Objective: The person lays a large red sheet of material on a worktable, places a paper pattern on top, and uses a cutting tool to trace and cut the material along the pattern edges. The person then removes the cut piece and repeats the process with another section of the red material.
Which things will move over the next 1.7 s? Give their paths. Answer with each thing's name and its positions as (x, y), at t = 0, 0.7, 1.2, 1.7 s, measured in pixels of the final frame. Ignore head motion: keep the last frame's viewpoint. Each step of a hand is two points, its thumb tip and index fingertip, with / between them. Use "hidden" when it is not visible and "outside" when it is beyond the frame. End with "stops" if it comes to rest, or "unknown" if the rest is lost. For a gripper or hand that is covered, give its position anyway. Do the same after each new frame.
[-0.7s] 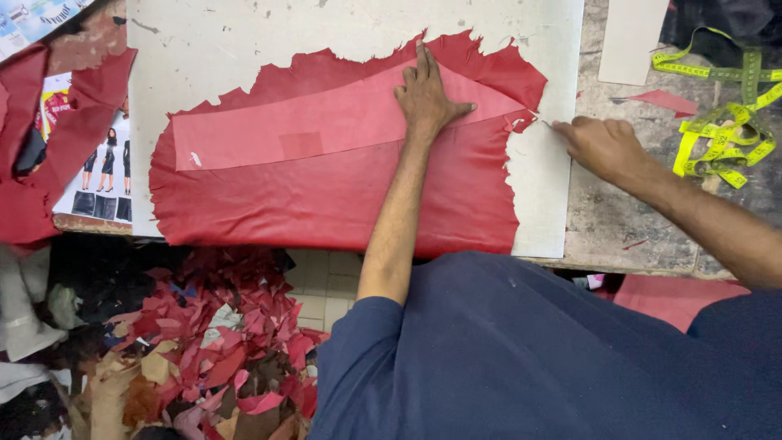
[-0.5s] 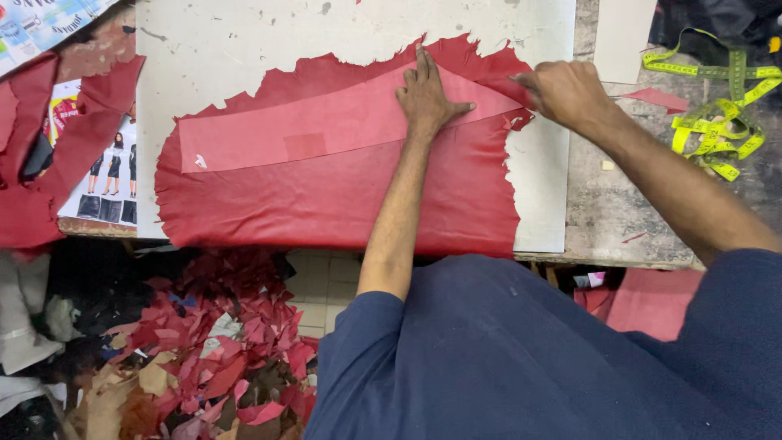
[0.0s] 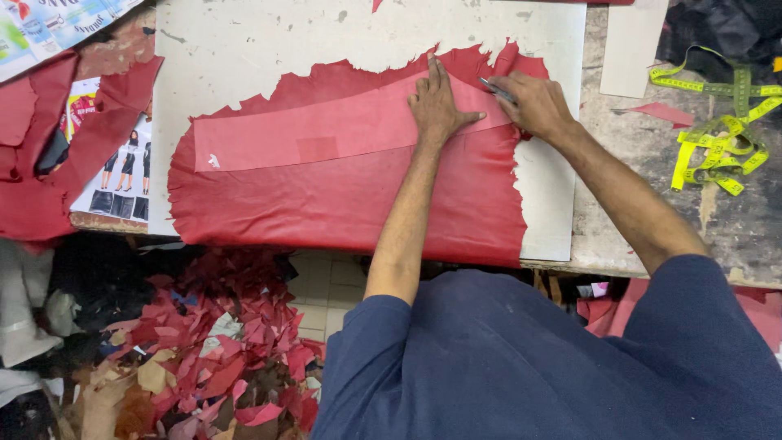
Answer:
small metal cutting knife: (497, 90) (450, 69) (546, 111) outside
small ragged red leather piece: (519, 65) (519, 65) (519, 65) (494, 44)
left hand: (486, 118)/(434, 54) (486, 122)/(429, 58) (485, 119)/(430, 52) (354, 120)/(326, 91)
right hand: (498, 97)/(491, 79) (450, 73)/(442, 61) (565, 112)/(540, 103) (555, 30)/(550, 9)

